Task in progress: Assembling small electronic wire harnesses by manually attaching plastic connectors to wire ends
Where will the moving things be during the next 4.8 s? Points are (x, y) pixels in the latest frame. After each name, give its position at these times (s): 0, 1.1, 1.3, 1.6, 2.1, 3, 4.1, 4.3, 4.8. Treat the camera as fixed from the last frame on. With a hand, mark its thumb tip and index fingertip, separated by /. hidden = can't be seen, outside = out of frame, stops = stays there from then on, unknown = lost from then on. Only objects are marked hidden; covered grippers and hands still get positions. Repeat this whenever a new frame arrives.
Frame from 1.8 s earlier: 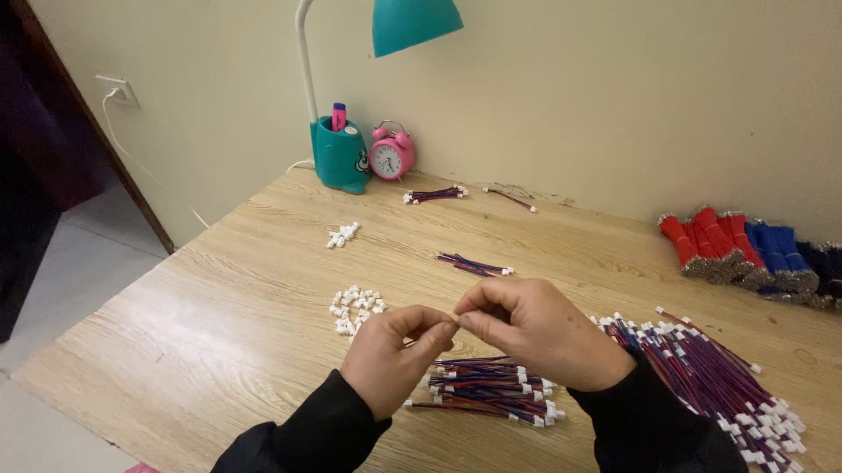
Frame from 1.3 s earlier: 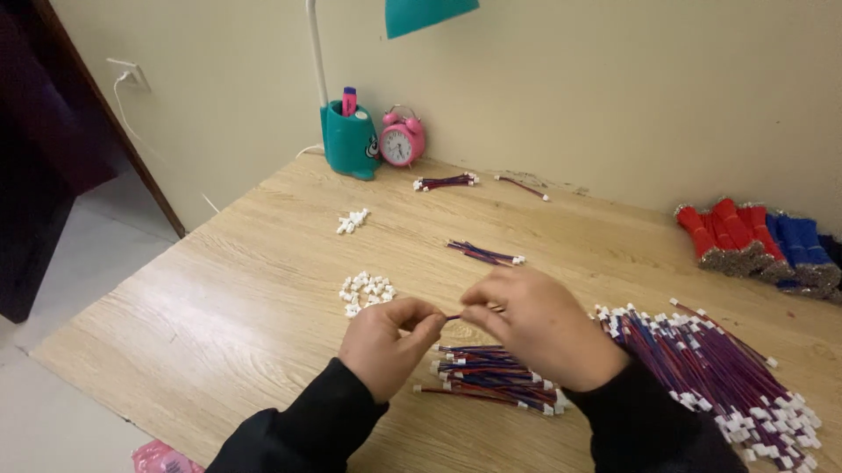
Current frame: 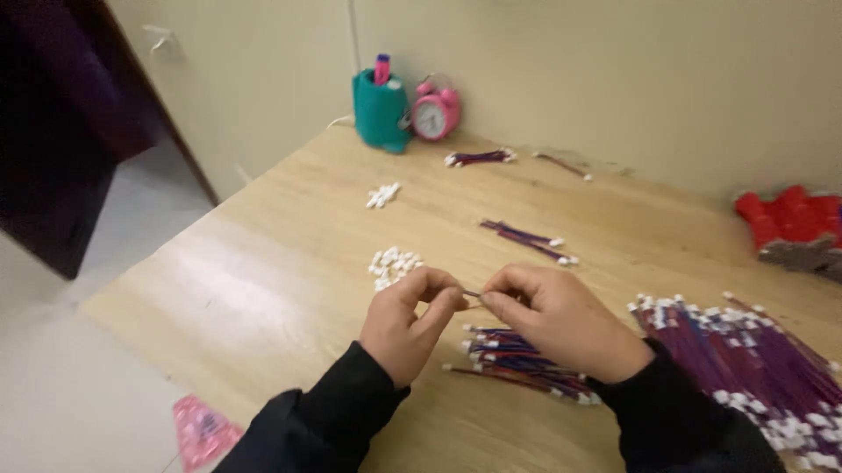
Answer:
left hand: (458, 290)/(463, 290) (392, 302)/(392, 297) (412, 293)/(422, 279) (457, 283)/(464, 275) (461, 298)/(462, 282) (465, 306)/(465, 288) stops
right hand: (487, 298)/(482, 301) (485, 306)/(484, 313) (483, 308)/(481, 316) (491, 299)/(492, 308) (494, 300)/(497, 310) (497, 300)/(500, 309) (489, 300)/(496, 311) (493, 301)/(495, 315) (487, 302)/(489, 314)

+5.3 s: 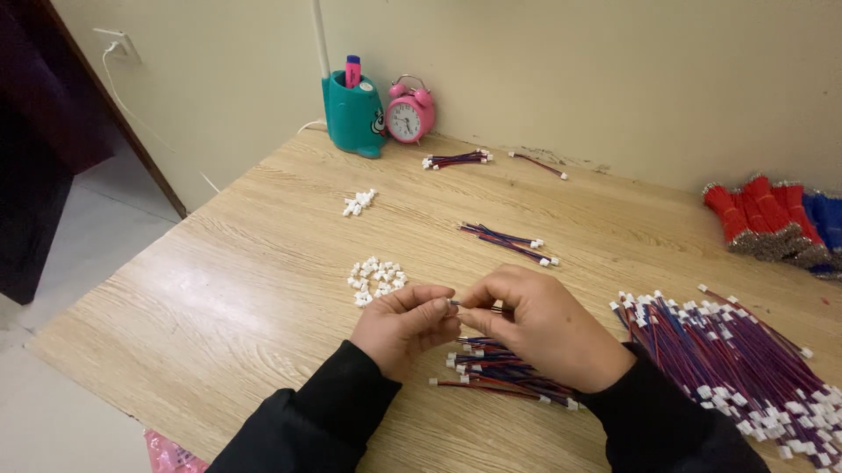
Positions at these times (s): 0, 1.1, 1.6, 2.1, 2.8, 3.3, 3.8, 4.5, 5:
red and blue wire harness: (489, 309) (479, 301) (479, 302) (477, 307) (514, 325) (487, 331) stops
red and blue wire harness: hidden hidden hidden hidden (511, 247) (540, 262) (521, 286) (494, 302) (469, 302)
left hand: (446, 304)/(449, 294) (443, 304)/(447, 293) (443, 305)/(447, 295) (446, 308)/(449, 299) (457, 319)/(466, 314) (455, 305)/(455, 271) (514, 293)/(513, 254) (458, 305)/(459, 313) (450, 307)/(453, 305)
right hand: (465, 312)/(461, 311) (472, 301)/(482, 306) (470, 301)/(480, 309) (460, 311)/(474, 313) (537, 264)/(542, 261) (553, 269)/(567, 288) (538, 292)/(545, 302) (488, 301)/(496, 280) (476, 304)/(485, 315)

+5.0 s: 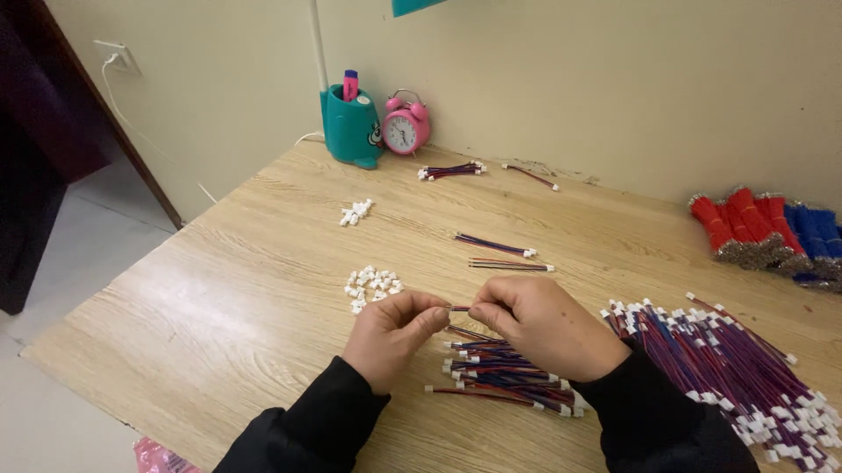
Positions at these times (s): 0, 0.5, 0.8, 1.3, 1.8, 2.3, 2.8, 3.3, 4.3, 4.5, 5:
left hand: (446, 313)/(448, 312) (433, 305)/(434, 311) (408, 306)/(412, 304) (382, 326)/(379, 313) (405, 315)/(404, 304) (439, 314)/(440, 301) (447, 322)/(448, 315) (440, 308)/(443, 305) (432, 311)/(438, 299) stops
right hand: (471, 310)/(480, 321) (461, 309)/(458, 314) (461, 311)/(468, 332) (462, 311)/(462, 323) (461, 315)/(464, 325) (477, 311)/(479, 321) (472, 316)/(476, 324) (468, 301)/(466, 316) (466, 313)/(469, 323) stops

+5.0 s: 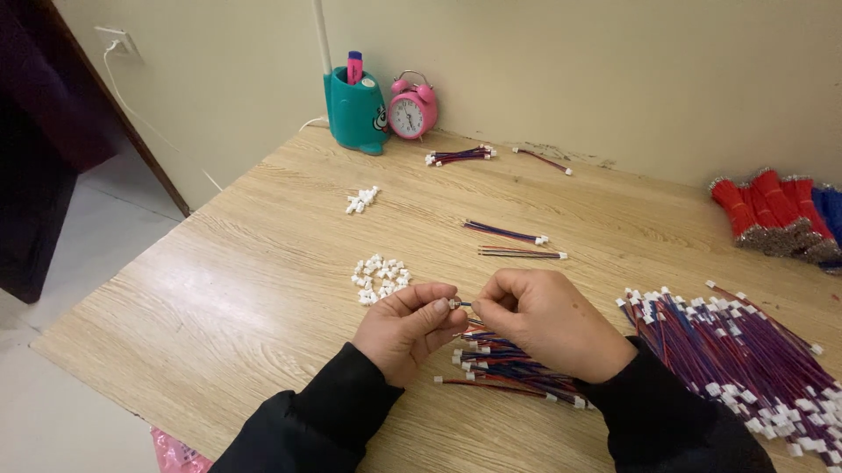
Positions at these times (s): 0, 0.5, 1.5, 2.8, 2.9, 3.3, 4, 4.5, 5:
red and blue wire harness: (468, 304) (469, 309) (479, 304) (496, 314) (497, 326) (507, 326) hidden hidden hidden
red and blue wire harness: (521, 252) (521, 252) (521, 252) (521, 252) (521, 252) (528, 246) (516, 295) (540, 300) (494, 323)
left hand: (446, 304)/(452, 292) (451, 309)/(454, 298) (443, 302)/(448, 295) (453, 307)/(458, 303) (461, 317)/(465, 307) (457, 316)/(463, 308) (510, 303)/(502, 269) (473, 298)/(477, 302) (473, 312)/(476, 319)
right hand: (477, 305)/(482, 316) (478, 309)/(485, 318) (473, 305)/(485, 313) (512, 271)/(506, 270) (565, 238)/(556, 232) (557, 258)/(562, 258) (516, 293)/(518, 284) (546, 283)/(542, 281) (488, 314)/(492, 312)

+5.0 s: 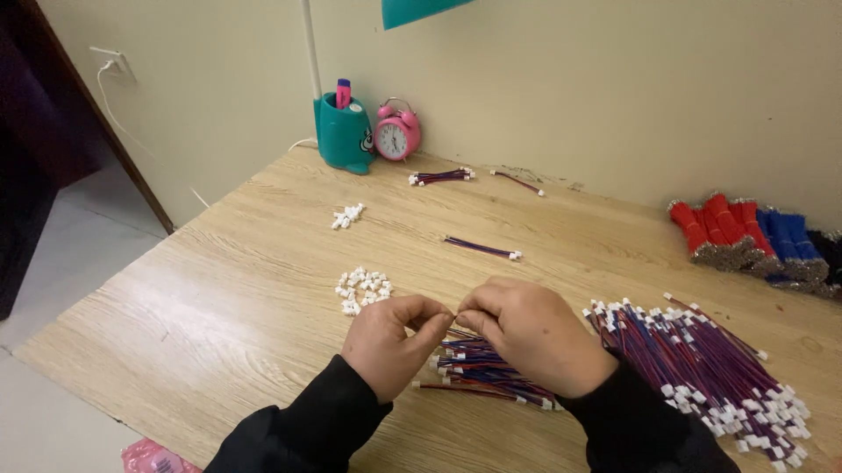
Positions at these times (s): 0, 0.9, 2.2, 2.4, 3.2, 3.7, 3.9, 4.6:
red and blue wire harness: (457, 315) (440, 298) (423, 321) (421, 323) (430, 316) stops
left hand: (447, 317)/(451, 324) (425, 303)/(430, 313) (380, 306)/(376, 313) (380, 309)/(375, 310) (420, 318)/(427, 320) (424, 318)/(429, 326) (423, 318)/(429, 325) (417, 312)/(428, 316)
right hand: (461, 319)/(465, 318) (454, 302)/(451, 298) (443, 329)/(450, 344) (443, 330)/(448, 343) (450, 324)/(455, 338) (448, 328)/(451, 336) (447, 326)/(453, 334) (444, 334)/(451, 337)

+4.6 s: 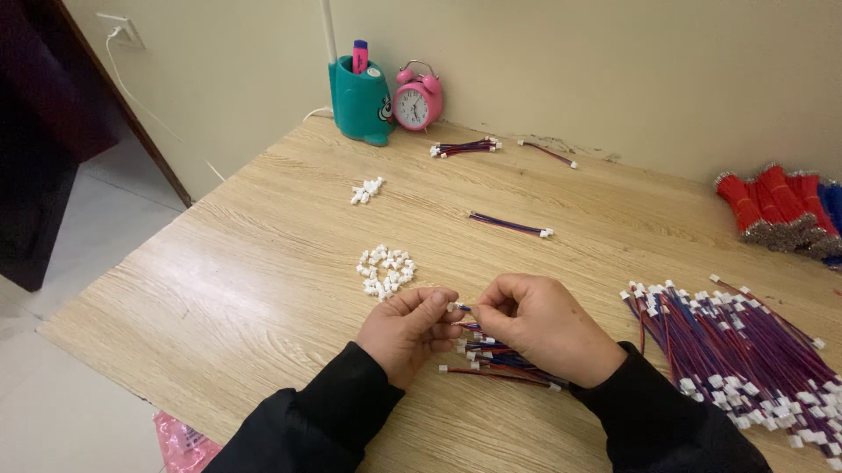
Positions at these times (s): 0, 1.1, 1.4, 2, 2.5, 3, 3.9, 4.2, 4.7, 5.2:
left hand: (444, 293)/(454, 296) (445, 292)/(455, 295) (447, 296)/(455, 296) (451, 299)/(455, 299) (447, 301)/(453, 309) (444, 294)/(450, 299) (442, 292)/(444, 299) (444, 297)/(448, 303) (438, 290)/(446, 297) (438, 290)/(436, 291)
right hand: (474, 316)/(481, 320) (475, 314)/(480, 320) (476, 315)/(483, 321) (470, 310)/(474, 319) (470, 313)/(475, 323) (467, 306)/(470, 321) (465, 306)/(462, 314) (465, 305)/(464, 314) (474, 293)/(464, 292) (456, 319)/(464, 313)

